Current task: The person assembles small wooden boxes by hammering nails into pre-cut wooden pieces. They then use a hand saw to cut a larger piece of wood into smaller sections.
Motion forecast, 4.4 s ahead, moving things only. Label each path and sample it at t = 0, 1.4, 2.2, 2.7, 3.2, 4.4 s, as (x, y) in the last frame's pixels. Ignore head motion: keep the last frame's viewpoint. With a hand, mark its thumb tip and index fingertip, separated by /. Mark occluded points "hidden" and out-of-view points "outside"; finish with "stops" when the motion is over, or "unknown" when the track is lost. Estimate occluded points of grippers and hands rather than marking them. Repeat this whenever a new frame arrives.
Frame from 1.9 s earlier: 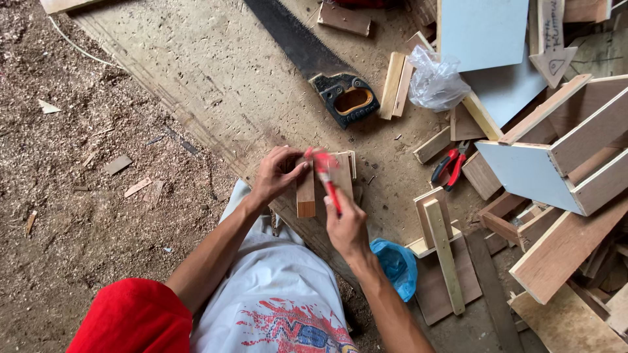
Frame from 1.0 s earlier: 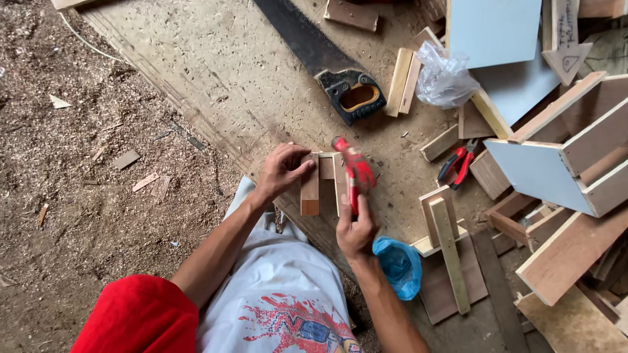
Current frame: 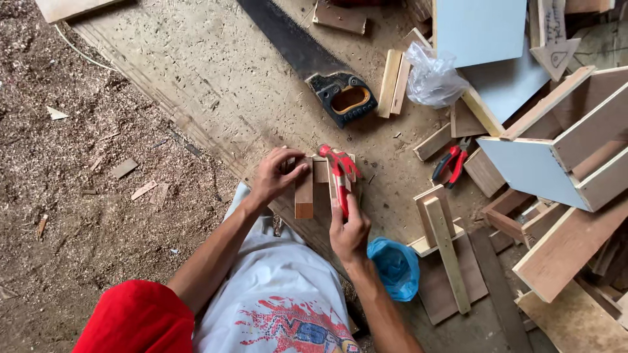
red claw hammer: (341, 194) (329, 198) (319, 216) (317, 216) (315, 214) (321, 202)
right hand: (336, 202)/(339, 197) (323, 203)/(326, 201) (321, 205)/(308, 206) (320, 205)/(309, 206) (315, 203)/(310, 211) (303, 200)/(321, 201)

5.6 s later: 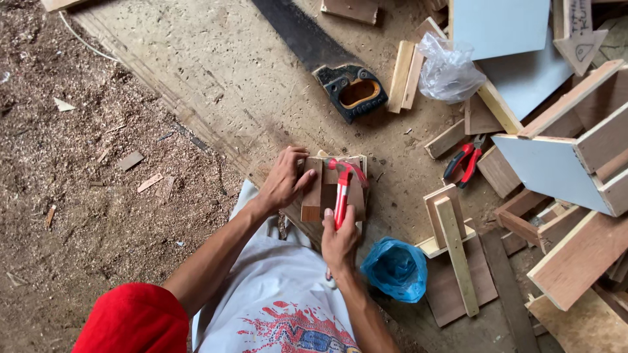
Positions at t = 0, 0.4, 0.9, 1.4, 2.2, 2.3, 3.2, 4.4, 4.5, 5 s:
red claw hammer: (341, 209) (338, 206) (337, 204) (328, 211) (365, 214) (364, 217) (394, 221) (404, 216) (405, 215) (400, 223)
small brown plywood slat: (312, 189) (312, 188) (311, 187) (311, 185) (312, 168) (310, 167) (338, 198) (321, 213) (323, 210) (321, 204)
left hand: (313, 171)/(305, 153) (314, 170)/(305, 152) (313, 169)/(305, 151) (311, 167)/(303, 151) (309, 188)/(310, 152) (303, 181)/(308, 149) (339, 221)/(351, 188) (321, 213)/(317, 193) (322, 213)/(313, 193) (317, 212)/(311, 189)
right hand: (328, 209)/(335, 213) (327, 208)/(335, 207) (329, 208)/(335, 206) (315, 217)/(320, 216) (351, 208)/(358, 208) (352, 212)/(355, 210) (375, 225)/(385, 217) (423, 215)/(396, 204) (422, 215)/(399, 205) (406, 226)/(401, 209)

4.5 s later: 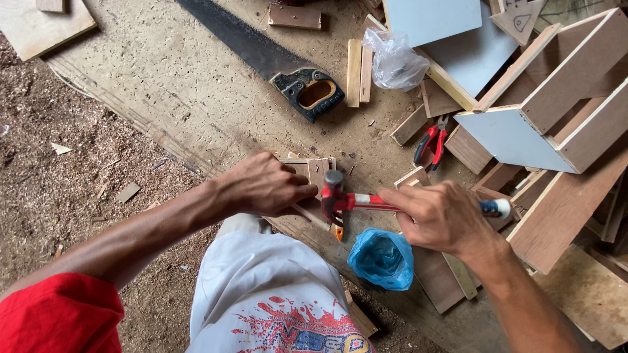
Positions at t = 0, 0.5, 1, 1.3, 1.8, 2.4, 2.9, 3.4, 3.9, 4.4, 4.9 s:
red claw hammer: (391, 203) (386, 212) (386, 220) (385, 220) (383, 235) (401, 203) (403, 214) (404, 213) (386, 216) (335, 209) (323, 194)
small brown plywood slat: (309, 209) (307, 203) (312, 202) (315, 201) (307, 176) (320, 200) (319, 203) (319, 175) (310, 174) (283, 176) (277, 168)
left hand: (308, 212)/(297, 193) (304, 211)/(296, 189) (308, 212)/(299, 191) (309, 212)/(302, 193) (317, 190)/(304, 168) (314, 189)/(301, 186) (306, 209)/(304, 194) (309, 193)/(317, 168) (319, 192)/(296, 166) (294, 182)/(267, 171) (284, 176)/(265, 162)
right hand: (407, 201)/(383, 194) (392, 214)/(384, 198) (387, 218)/(388, 199) (388, 220)/(390, 204) (372, 235)/(381, 230) (413, 203)/(389, 191) (399, 216)/(398, 192) (393, 219)/(391, 202) (383, 224)/(363, 206) (324, 201)/(324, 203) (315, 188)/(315, 196)

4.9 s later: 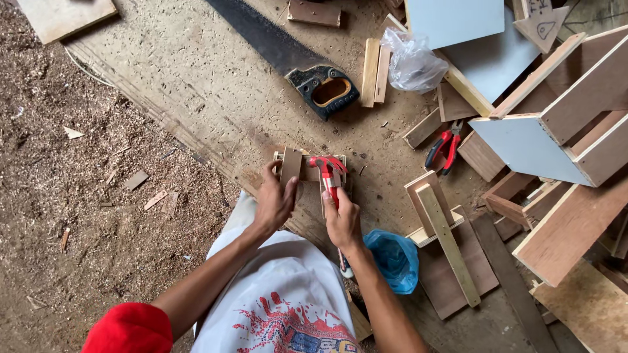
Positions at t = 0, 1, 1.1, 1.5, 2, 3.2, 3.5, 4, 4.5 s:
red claw hammer: (334, 199) (361, 184) (363, 181) (366, 188) (377, 188) (378, 190) (375, 187) (376, 183) (361, 187)
small brown plywood slat: (289, 172) (292, 178) (297, 178) (297, 167) (305, 171) (310, 177) (310, 175) (304, 170) (315, 158)
left hand: (296, 180)/(277, 165) (290, 192)/(292, 179) (293, 191)/(297, 173) (291, 183)/(293, 161) (297, 182)/(302, 160) (310, 182)/(304, 180) (310, 183)/(302, 181) (302, 174)/(298, 177) (314, 159)/(306, 165)
right hand: (326, 193)/(326, 201) (346, 179)/(363, 169) (347, 175)/(359, 162) (350, 189)/(357, 173) (363, 188)/(369, 172) (363, 191)/(366, 175) (360, 187)/(364, 172) (358, 183)/(364, 170) (347, 180)/(352, 174)

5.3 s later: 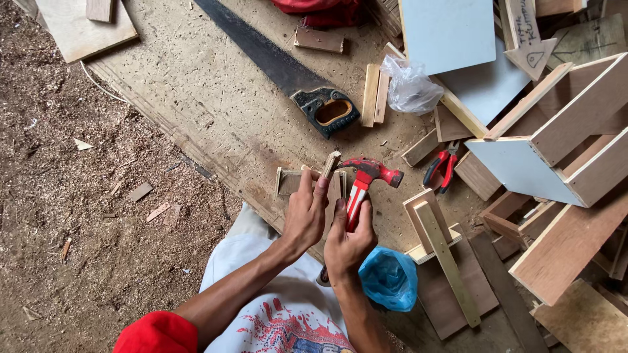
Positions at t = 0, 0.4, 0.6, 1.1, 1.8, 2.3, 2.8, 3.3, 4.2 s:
red claw hammer: (352, 210) (367, 215) (371, 222) (370, 221) (335, 188) (351, 153) (336, 179) (356, 163) (333, 176)
small brown plywood slat: (327, 174) (321, 177) (307, 178) (298, 189) (303, 172) (304, 165) (307, 167) (307, 165) (304, 162)
left hand: (323, 178)/(322, 186) (315, 179)/(314, 188) (309, 179)/(306, 191) (298, 179)/(306, 197) (306, 166)/(314, 189) (306, 161)/(313, 190) (307, 162)/(316, 185) (307, 162)/(315, 186) (307, 159)/(315, 176)
right hand: (341, 202)/(350, 200) (356, 207)/(360, 205) (362, 215)/(366, 195) (357, 227)/(356, 203) (329, 190)/(333, 180) (342, 158)/(350, 155) (329, 179)/(334, 175) (345, 167)/(352, 168) (324, 178)/(331, 169)

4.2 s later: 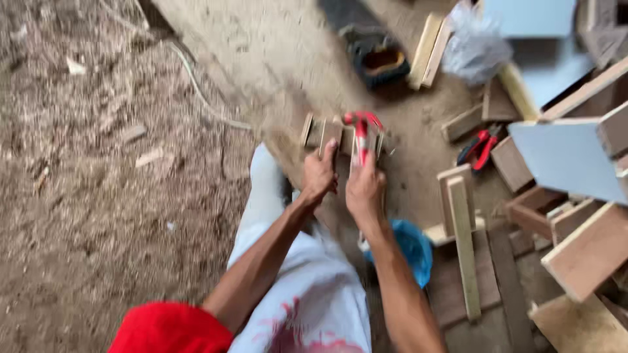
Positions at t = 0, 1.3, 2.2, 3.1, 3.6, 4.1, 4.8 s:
red claw hammer: (363, 162) (397, 184) (392, 144) (410, 171) (397, 145) (389, 143) (405, 146)
small brown plywood slat: (330, 144) (329, 153) (300, 72) (306, 159) (322, 151) (322, 151) (327, 154)
left hand: (335, 142)/(338, 161) (332, 148)/(336, 170) (293, 63)/(318, 80) (307, 154)/(313, 160) (327, 151)/(326, 155) (326, 139)/(328, 160) (322, 149)/(321, 158)
right hand: (354, 162)/(361, 154) (390, 173)/(394, 178) (376, 137)/(385, 141) (393, 163)/(406, 167) (386, 148)/(398, 147) (389, 147)/(392, 140) (393, 146)/(402, 145)

